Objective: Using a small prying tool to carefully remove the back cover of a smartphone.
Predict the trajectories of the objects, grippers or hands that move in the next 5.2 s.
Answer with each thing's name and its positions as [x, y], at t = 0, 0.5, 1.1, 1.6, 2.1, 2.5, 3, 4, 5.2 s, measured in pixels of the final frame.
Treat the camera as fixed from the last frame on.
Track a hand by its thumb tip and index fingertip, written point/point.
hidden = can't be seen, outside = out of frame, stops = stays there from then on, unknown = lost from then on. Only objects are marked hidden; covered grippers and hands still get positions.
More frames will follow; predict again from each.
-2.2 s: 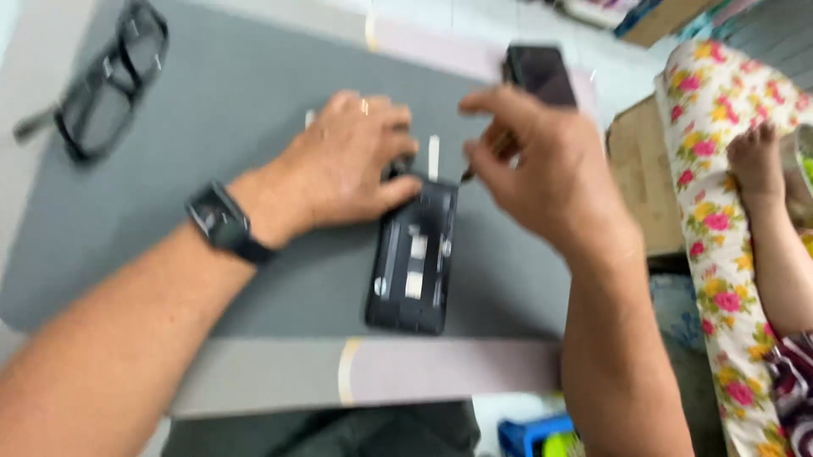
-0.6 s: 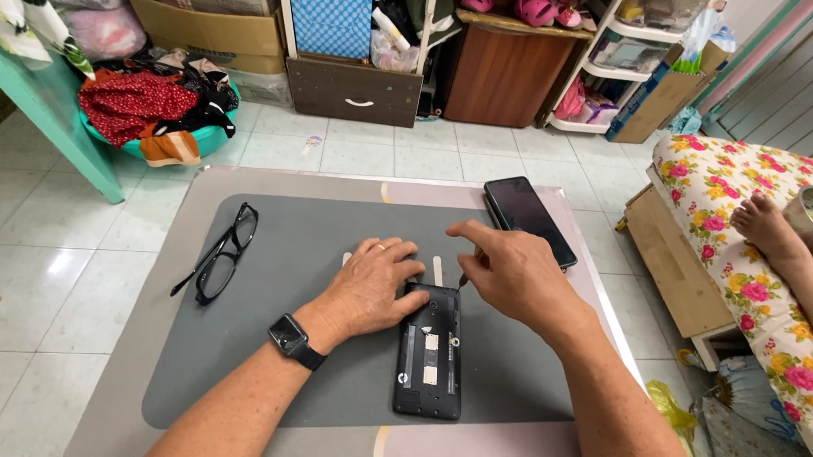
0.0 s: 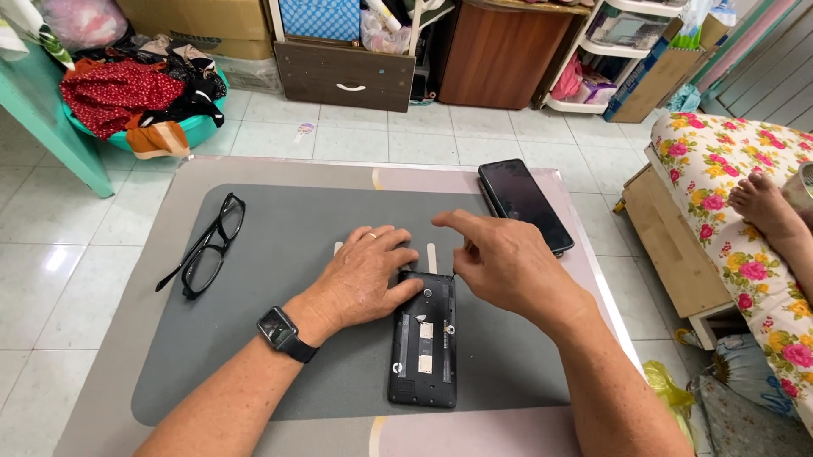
black smartphone with exposed back: [424, 339] [424, 339] [424, 339] [424, 340] [425, 337] [424, 335] [423, 338] [424, 338] [446, 333]
left hand: [420, 284]/[414, 265] [420, 284]/[413, 267] [420, 284]/[412, 267] [422, 284]/[412, 268] [420, 287]/[412, 267] [420, 284]/[410, 269] [420, 287]/[415, 263] [419, 288]/[414, 267] [454, 388]/[455, 342]
right hand: [468, 251]/[437, 221] [467, 246]/[440, 221] [462, 241]/[446, 224] [460, 242]/[444, 222] [456, 254]/[430, 232] [467, 249]/[453, 223] [460, 244]/[455, 223] [457, 245]/[439, 231] [468, 248]/[437, 224]

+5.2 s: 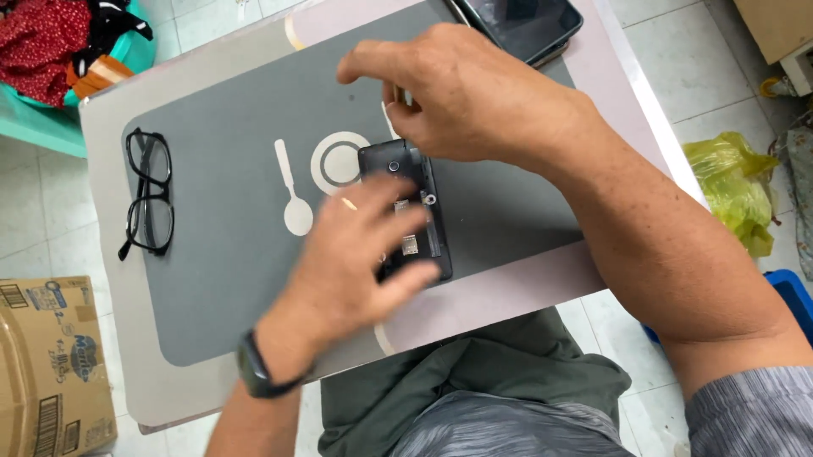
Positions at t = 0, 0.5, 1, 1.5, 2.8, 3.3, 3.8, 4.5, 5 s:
black smartphone with exposed back: [409, 207] [389, 192] [383, 196] stops
thin brown screwdriver-like prying tool: [400, 96] [385, 92] [378, 95] [374, 96] [393, 74] [386, 86] [385, 78] [391, 84] [390, 84]
left hand: [433, 262]/[422, 214] [446, 255]/[437, 217] [431, 255]/[417, 209] [358, 159]/[347, 132] [355, 163]/[344, 137] stops
right hand: [403, 92]/[347, 74] [367, 87]/[347, 61] [374, 85]/[338, 59] [371, 86]/[330, 64] [376, 66]/[352, 38] [375, 80]/[346, 57] [382, 77]/[342, 48] [368, 75]/[356, 56] [376, 73]/[347, 51]

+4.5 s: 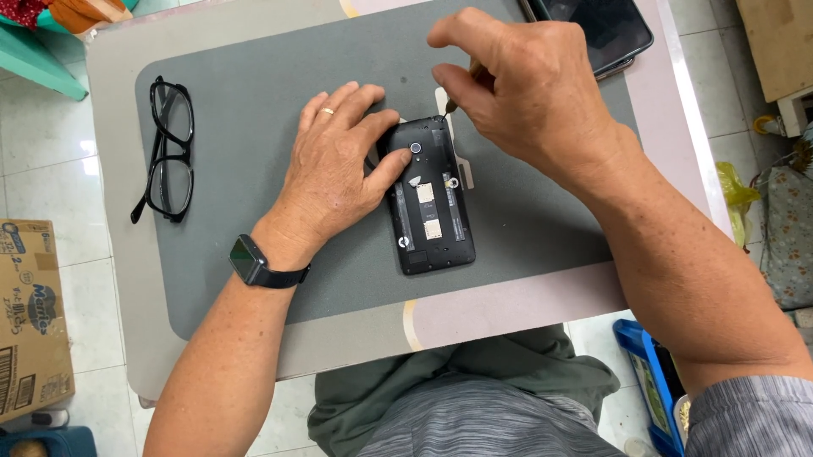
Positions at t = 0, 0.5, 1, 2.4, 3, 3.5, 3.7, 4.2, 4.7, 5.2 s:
thin brown screwdriver-like prying tool: [470, 77] [469, 78] [469, 77] [468, 79] [469, 79] [467, 80] [466, 78] [465, 85] [466, 78] [456, 86]
left hand: [405, 152]/[395, 125] [405, 152]/[395, 124] [406, 154]/[396, 123] [406, 154]/[396, 124] [408, 157]/[399, 126] [403, 147]/[399, 125] [398, 141]/[401, 127] [397, 147]/[394, 130] [397, 153]/[393, 128] [381, 166]/[382, 134]
right hand: [444, 63]/[441, 43] [454, 63]/[434, 36] [454, 70]/[432, 37] [450, 67]/[435, 38] [448, 70]/[434, 36] [451, 71]/[430, 40] [459, 68]/[483, 81] [456, 71]/[432, 43] [447, 67]/[429, 30] [455, 79]/[411, 48]

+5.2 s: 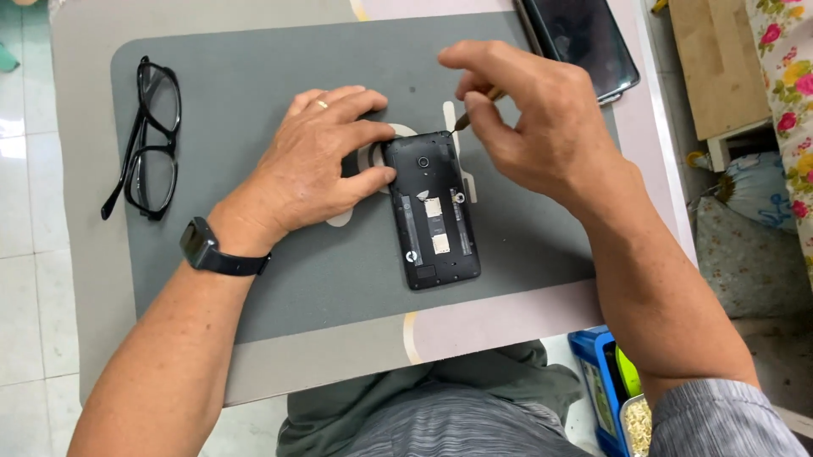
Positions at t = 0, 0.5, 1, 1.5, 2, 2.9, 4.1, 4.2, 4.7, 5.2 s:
black smartphone with exposed back: [433, 209] [434, 211] [433, 211] [432, 209] [432, 210] [433, 211] [442, 226] [444, 237] [449, 258] [447, 246]
thin brown screwdriver-like prying tool: [485, 102] [490, 98] [490, 103] [488, 102] [481, 114] [476, 109] [460, 123] [456, 121] [440, 113] [447, 99]
left hand: [390, 174]/[391, 140] [394, 170]/[395, 136] [395, 171]/[394, 137] [395, 171]/[395, 137] [397, 171]/[393, 139] [399, 173]/[396, 139] [448, 255]/[399, 199] [469, 292]/[419, 233] [457, 308]/[429, 265] [445, 298]/[425, 266]
right hand: [483, 95]/[447, 59] [480, 86]/[463, 60] [489, 93]/[464, 59] [476, 87]/[458, 54] [465, 91]/[452, 76] [457, 98]/[444, 72] [457, 112]/[435, 78] [462, 121]/[429, 87] [438, 93]/[409, 62] [444, 94]/[421, 64]

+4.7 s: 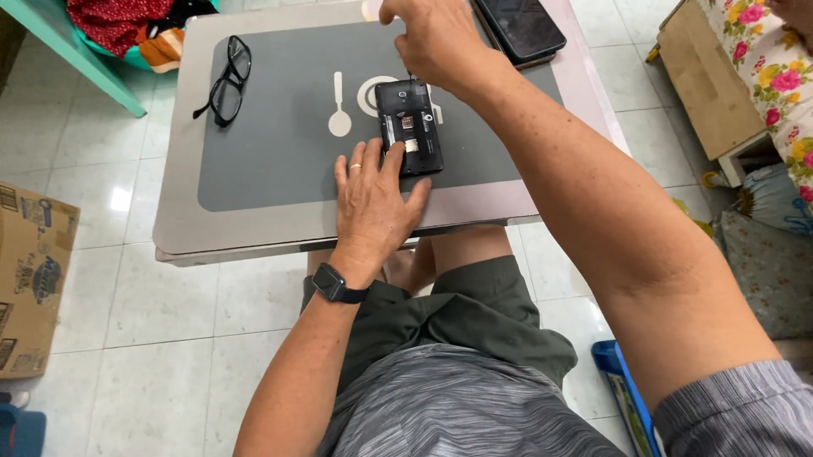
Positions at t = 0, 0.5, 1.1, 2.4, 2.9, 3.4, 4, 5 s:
thin brown screwdriver-like prying tool: [412, 53] [414, 41] [414, 28] [421, 33] [420, 27] [412, 20] [422, 21] [426, 24]
left hand: [422, 183]/[400, 148] [412, 172]/[396, 145] [410, 169]/[399, 140] [355, 76]/[365, 77] [360, 81]/[373, 77] [368, 77]/[373, 70] [362, 58]/[371, 58] [372, 79]/[373, 73]
right hand: [408, 37]/[388, 17] [411, 35]/[395, 17] [419, 24]/[382, 3] [421, 28]/[396, 6] [412, 26]/[395, 4] [421, 26]/outside [417, 22]/outside [419, 28]/outside

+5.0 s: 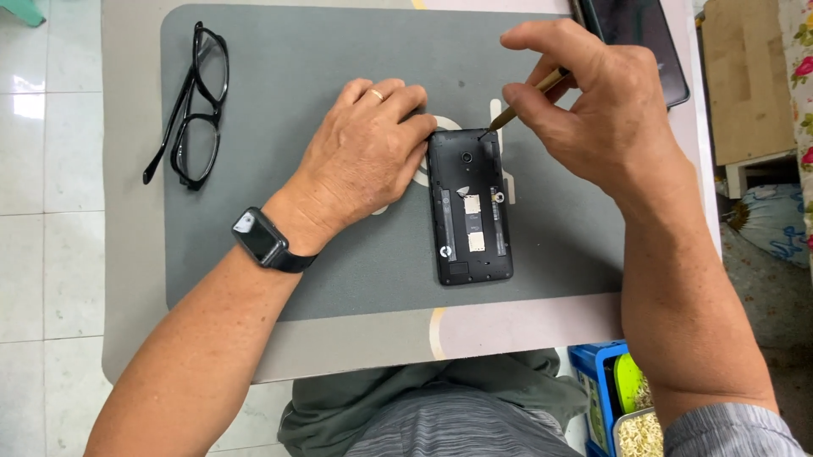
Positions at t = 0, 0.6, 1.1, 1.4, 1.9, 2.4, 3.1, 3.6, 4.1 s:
thin brown screwdriver-like prying tool: [533, 93] [535, 94] [533, 95] [495, 79] [484, 95] [476, 97] stops
right hand: [517, 88]/[509, 45] [519, 84]/[509, 52] [515, 80]/[508, 46] [484, 64]/[461, 26] [474, 77]/[453, 46] [469, 82]/[443, 50] [469, 91]/[441, 49] [462, 91]/[438, 49] [467, 96]/[443, 51]

